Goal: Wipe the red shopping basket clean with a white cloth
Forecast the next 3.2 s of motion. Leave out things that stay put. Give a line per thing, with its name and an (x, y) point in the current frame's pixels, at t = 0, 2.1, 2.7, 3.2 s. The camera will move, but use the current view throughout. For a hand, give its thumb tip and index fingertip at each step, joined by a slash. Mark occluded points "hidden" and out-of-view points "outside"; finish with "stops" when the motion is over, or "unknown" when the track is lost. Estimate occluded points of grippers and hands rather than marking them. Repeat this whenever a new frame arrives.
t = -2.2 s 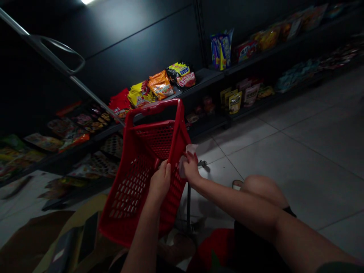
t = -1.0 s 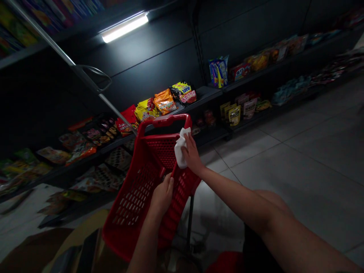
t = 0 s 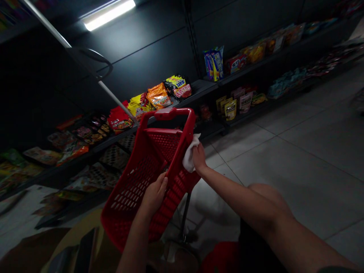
red shopping basket cart: (152, 176) (144, 178) (145, 181) (137, 189)
white cloth: (191, 154) hidden (189, 144) (184, 160)
left hand: (166, 178)/(169, 173) (163, 163)/(164, 166) (168, 167)/(170, 170) (164, 176)/(166, 180)

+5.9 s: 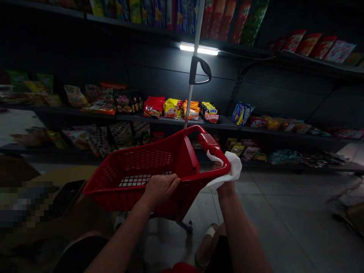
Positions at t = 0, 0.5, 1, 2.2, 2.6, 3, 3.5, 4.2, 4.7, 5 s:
red shopping basket cart: (159, 171) (164, 170) (164, 171) (159, 172) (164, 168) (165, 168) (171, 170) (173, 169) stops
white cloth: (227, 168) (209, 188) (228, 181) (213, 185) (202, 172) (191, 177) (193, 174) (192, 175) (201, 176) (193, 172)
left hand: (178, 179)/(173, 185) (179, 179)/(173, 184) (178, 183)/(172, 186) (182, 181)/(176, 182) (184, 182)/(178, 182) (184, 181)/(179, 181) (182, 187)/(176, 186) (179, 176)/(177, 183) (176, 175)/(174, 184) (189, 179)/(190, 183)
right hand: (230, 157)/(221, 161) (219, 178)/(213, 176) (239, 179)/(231, 173) (209, 174)/(212, 174) (194, 166)/(192, 164) (193, 191)/(192, 180) (196, 180)/(200, 183) (202, 176)/(200, 177) (211, 188)/(214, 192) (199, 173)/(201, 171)

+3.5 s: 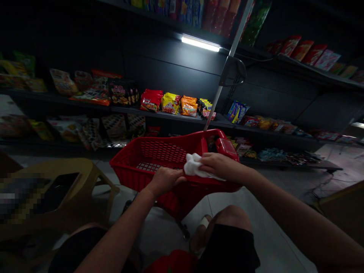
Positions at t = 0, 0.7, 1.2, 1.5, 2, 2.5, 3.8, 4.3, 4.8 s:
red shopping basket cart: (173, 162) (176, 161) (178, 161) (178, 160) (178, 159) (178, 161) (187, 167) (183, 166) (185, 160)
white cloth: (196, 165) (195, 167) (205, 168) (197, 164) (195, 164) hidden (210, 144) (204, 150) (192, 167)
left hand: (185, 178)/(178, 178) (183, 168)/(179, 175) (179, 167)/(176, 176) (194, 170)/(193, 174) (194, 171)/(192, 180) (174, 173)/(175, 186) (161, 173)/(163, 187) (162, 171)/(165, 185) (170, 170)/(169, 182)
right hand: (200, 171)/(202, 174) (205, 168)/(202, 169) (215, 178)/(217, 182) (203, 165)/(204, 163) (197, 161)/(197, 160) unknown

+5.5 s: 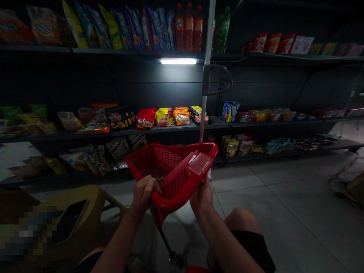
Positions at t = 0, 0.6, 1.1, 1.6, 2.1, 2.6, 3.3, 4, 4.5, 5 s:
red shopping basket cart: (169, 174) (169, 170) (169, 170) (168, 174) (168, 177) (163, 173) (157, 170) (165, 170) (170, 172) (170, 168)
white cloth: (208, 176) (173, 204) (174, 195) (185, 208) (196, 196) (174, 210) (191, 172) (202, 197) (215, 226) (206, 171)
left hand: (152, 180)/(157, 193) (156, 178)/(160, 190) (154, 178)/(155, 190) (147, 183)/(152, 197) (139, 186)/(142, 200) (161, 186)/(162, 173) (150, 187)/(152, 169) (146, 188)/(151, 169) (152, 190)/(159, 170) (159, 184)/(164, 166)
right hand: (200, 171)/(195, 168) (191, 187)/(181, 186) (187, 180)/(173, 180) (203, 185)/(189, 185) (197, 177)/(192, 175) (189, 181)/(180, 178) (198, 156)/(194, 155) unknown

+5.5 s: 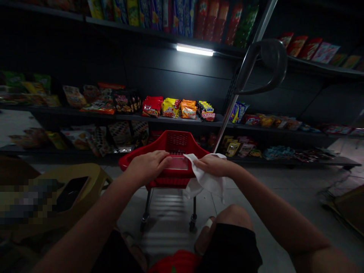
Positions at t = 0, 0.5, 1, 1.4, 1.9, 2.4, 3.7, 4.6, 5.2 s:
red shopping basket cart: (172, 159) (169, 158) (171, 159) (171, 159) (171, 155) (168, 153) (165, 150) (169, 152) (180, 157)
white cloth: (206, 176) (209, 162) (212, 166) (215, 169) (200, 147) (210, 157) (198, 167) (182, 170) (171, 176)
left hand: (170, 159)/(169, 155) (165, 157)/(165, 156) (166, 160)/(167, 159) (162, 155)/(164, 156) (191, 160)/(186, 159) (180, 155)/(178, 156) (164, 155)/(164, 155) (156, 164)/(162, 158) unknown

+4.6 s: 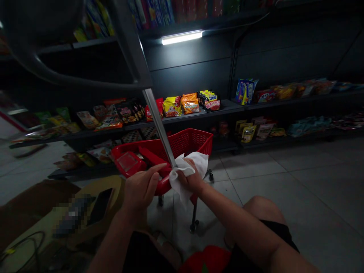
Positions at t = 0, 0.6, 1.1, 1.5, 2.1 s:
red shopping basket cart: (168, 158) (181, 161) (192, 164) (184, 161) (184, 161)
white cloth: (188, 173) (176, 182) (175, 180) (197, 172) (193, 175)
right hand: (177, 171)/(174, 167) (156, 178)/(157, 171) (159, 180)/(163, 170) (185, 173)/(184, 171) (180, 175)/(180, 173)

